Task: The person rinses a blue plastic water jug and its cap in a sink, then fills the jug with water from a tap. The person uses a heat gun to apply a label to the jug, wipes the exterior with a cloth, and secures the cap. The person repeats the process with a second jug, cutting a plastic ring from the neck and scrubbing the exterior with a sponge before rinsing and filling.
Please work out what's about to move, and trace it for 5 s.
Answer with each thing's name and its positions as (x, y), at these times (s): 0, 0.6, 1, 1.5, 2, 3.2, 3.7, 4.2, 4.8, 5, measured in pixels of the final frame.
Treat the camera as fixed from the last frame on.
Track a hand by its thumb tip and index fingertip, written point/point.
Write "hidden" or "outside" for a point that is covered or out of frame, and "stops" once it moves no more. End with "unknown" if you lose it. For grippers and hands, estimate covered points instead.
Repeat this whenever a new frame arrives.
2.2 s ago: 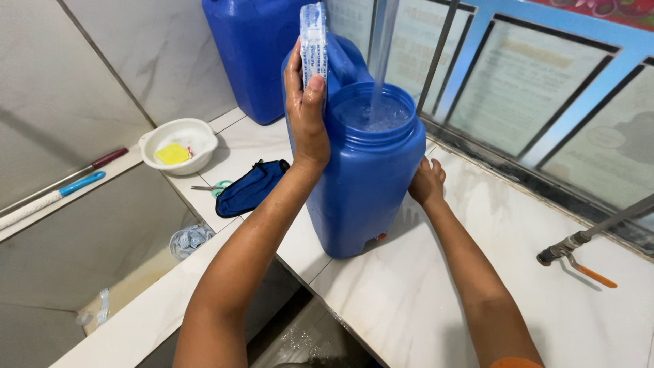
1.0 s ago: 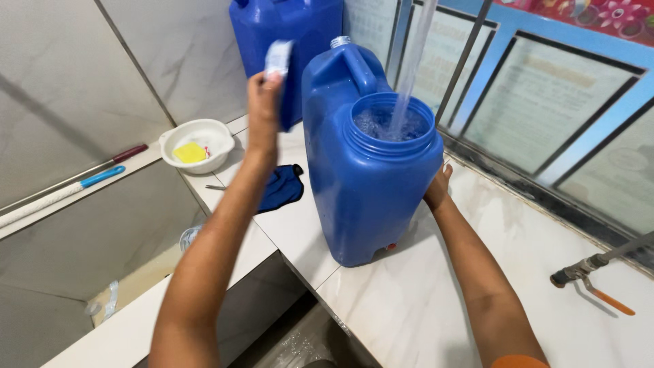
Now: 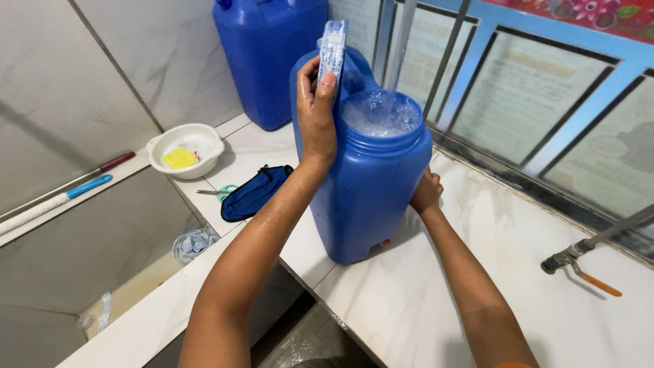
blue plastic water jug: (366, 172) (366, 172) (366, 172) (366, 172) (366, 172) (366, 172) (366, 172) (365, 174) (365, 182) (367, 212)
round blue jug cap with white seal: (331, 59) (333, 59) (333, 58) (336, 59) (395, 106) (398, 121) (422, 140) (425, 153) (366, 130) (369, 161)
left hand: (327, 76)/(325, 57) (332, 77)/(327, 57) (331, 76)/(326, 56) (338, 82)/(327, 58) (406, 134)/(389, 89) (377, 122)/(359, 89) (427, 178)/(436, 130) (361, 105)/(382, 79) (367, 107)/(366, 97) (374, 121)/(371, 113)
right hand: (400, 181)/(408, 162) (402, 178)/(407, 165) (409, 190)/(425, 165) (418, 199)/(429, 177) (418, 77)/(390, 70) (420, 94)/(408, 92) (440, 116)/(424, 105) (434, 250)/(413, 241) (403, 253)/(388, 251) (403, 288)/(382, 280)

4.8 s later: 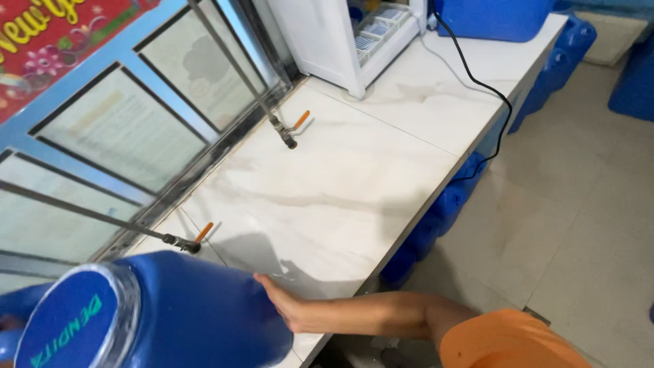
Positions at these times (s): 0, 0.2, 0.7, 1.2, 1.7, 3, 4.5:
blue plastic water jug: (163, 317) (201, 315) (342, 302) (542, 318) (506, 298) (631, 77) hidden
round blue jug cap with white seal: (77, 319) (124, 316) (372, 307) (533, 330) hidden (635, 47) hidden
left hand: (50, 311)/(33, 313) (78, 302)/(65, 305) (281, 276)/(276, 278) (418, 232)/(416, 236) (444, 229)/(444, 235) (613, 101)/(598, 93) outside
right hand: (255, 275)/(256, 288) (287, 279)/(283, 297) (418, 252)/(396, 265) (560, 269)/(552, 276) outside unknown

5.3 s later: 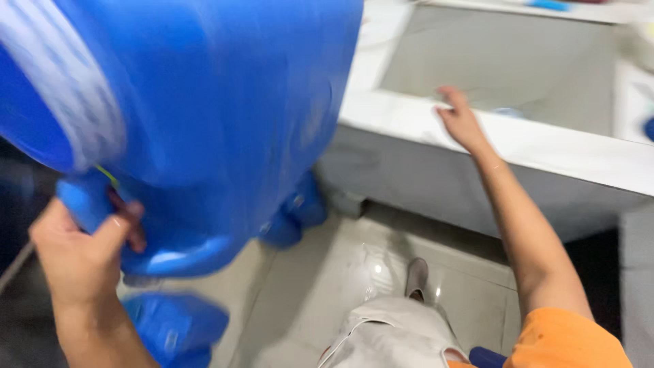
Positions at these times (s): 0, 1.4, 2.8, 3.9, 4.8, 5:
blue plastic water jug: (194, 123) (495, 128) (500, 135) (481, 123) (470, 115) (470, 105)
scissors with mint-green handles: hidden (607, 121) (624, 109) (618, 98) (645, 81) (646, 60)
large white plastic seal ring: (72, 92) (535, 124) (533, 132) (511, 121) (548, 106) (591, 88)
small white plastic spout seal: hidden (455, 97) (451, 103) (434, 85) (419, 80) (439, 107)
left hand: (136, 206)/(127, 201) (507, 121)/(504, 114) (508, 119)/(503, 118) (488, 105)/(479, 100) (473, 80)/(462, 79) (475, 77)/(471, 81)
right hand: (437, 109)/(441, 90) (614, 111)/(584, 134) (610, 100)/(601, 122) (605, 97)/(625, 98) outside (643, 72)/outside

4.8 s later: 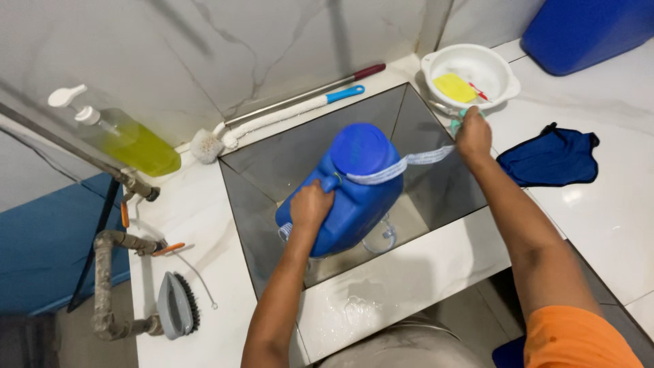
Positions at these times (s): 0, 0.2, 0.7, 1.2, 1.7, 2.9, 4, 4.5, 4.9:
blue plastic water jug: (345, 199) (338, 190) (335, 185) (341, 183) (344, 184) (334, 193) (346, 191) (340, 187) (345, 183)
scissors with mint-green handles: (456, 119) (447, 107) (403, 191) (398, 192) (388, 171) (372, 170) (396, 136) (428, 168) (423, 183)
large white plastic seal ring: (402, 165) (424, 141) hidden hidden hidden hidden hidden hidden hidden
small white plastic spout seal: (286, 232) (325, 241) (362, 173) (365, 177) (371, 181) (361, 184) (375, 167) (381, 160) (385, 183)
left hand: (331, 188)/(320, 188) (330, 181)/(329, 185) (322, 143)/(323, 146) (325, 146)/(329, 150) (334, 149)/(338, 152) (318, 158)/(320, 162) (347, 146)/(344, 148) (329, 146)/(330, 147) (343, 146)/(346, 149)
right hand: (463, 117)/(466, 108) (452, 117)/(459, 109) (409, 190)/(406, 210) (400, 193)/(402, 211) (397, 175)/(391, 158) (381, 177)/(378, 165) (402, 141)/(406, 128) (426, 174)/(426, 179) (427, 173)/(438, 201)

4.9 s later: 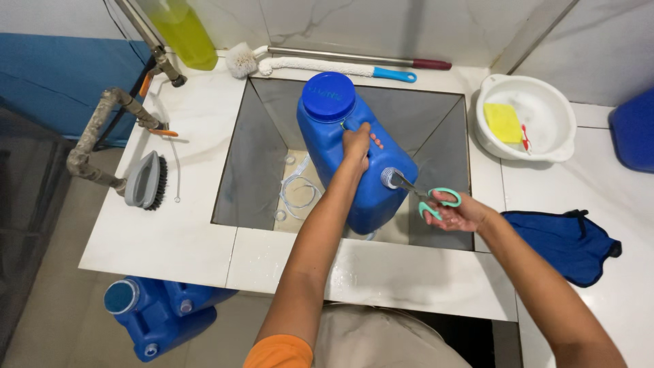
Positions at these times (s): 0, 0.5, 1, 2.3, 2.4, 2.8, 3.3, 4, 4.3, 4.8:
blue plastic water jug: (355, 158) (360, 160) (350, 167) (332, 167) (331, 168) (328, 167) (333, 168) (340, 170) (347, 164) (354, 164)
scissors with mint-green handles: (425, 196) (446, 150) (423, 154) (376, 173) (374, 173) (387, 149) (389, 130) (459, 147) (487, 162) (506, 189)
small white plastic spout seal: (391, 178) (415, 182) hidden (361, 153) (358, 155) (351, 152) (359, 138) hidden hidden hidden
left hand: (371, 122)/(372, 127) (380, 124)/(379, 128) (370, 125)/(370, 128) (316, 119)/(322, 124) (314, 119)/(319, 125) (309, 120)/(314, 125) (318, 121)/(324, 126) (333, 137)/(335, 141) (339, 145)/(337, 146) (350, 146)/(336, 136)
right hand: (434, 190)/(430, 221) (431, 164)/(430, 175) (423, 166)/(430, 156) (381, 178)/(380, 170) (380, 177)/(377, 167) (368, 161)/(375, 152) (388, 130)/(394, 122) (453, 158)/(457, 155) (480, 172)/(474, 173) (498, 143)/(506, 139)

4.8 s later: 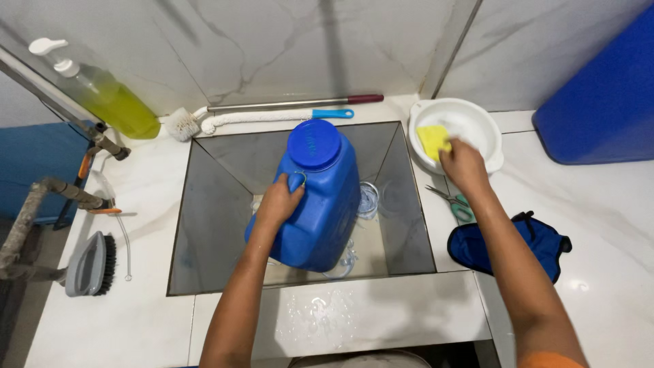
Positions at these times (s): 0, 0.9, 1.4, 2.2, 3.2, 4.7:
blue plastic water jug: (310, 202) (323, 206) (305, 204) (277, 205) (282, 213) (288, 220)
yellow sponge: (433, 140) (313, 171) (333, 130) (282, 217) (336, 201) (305, 146)
left hand: (301, 186)/(287, 178) (333, 196)/(317, 190) (303, 193)/(288, 194) (235, 195)/(232, 207) (237, 201)/(233, 212) (284, 194)/(274, 174)
right hand: (440, 158)/(448, 152) (323, 158)/(330, 152) (340, 136)/(345, 140) (292, 234)/(283, 224) (329, 194)/(332, 195) (304, 146)/(303, 148)

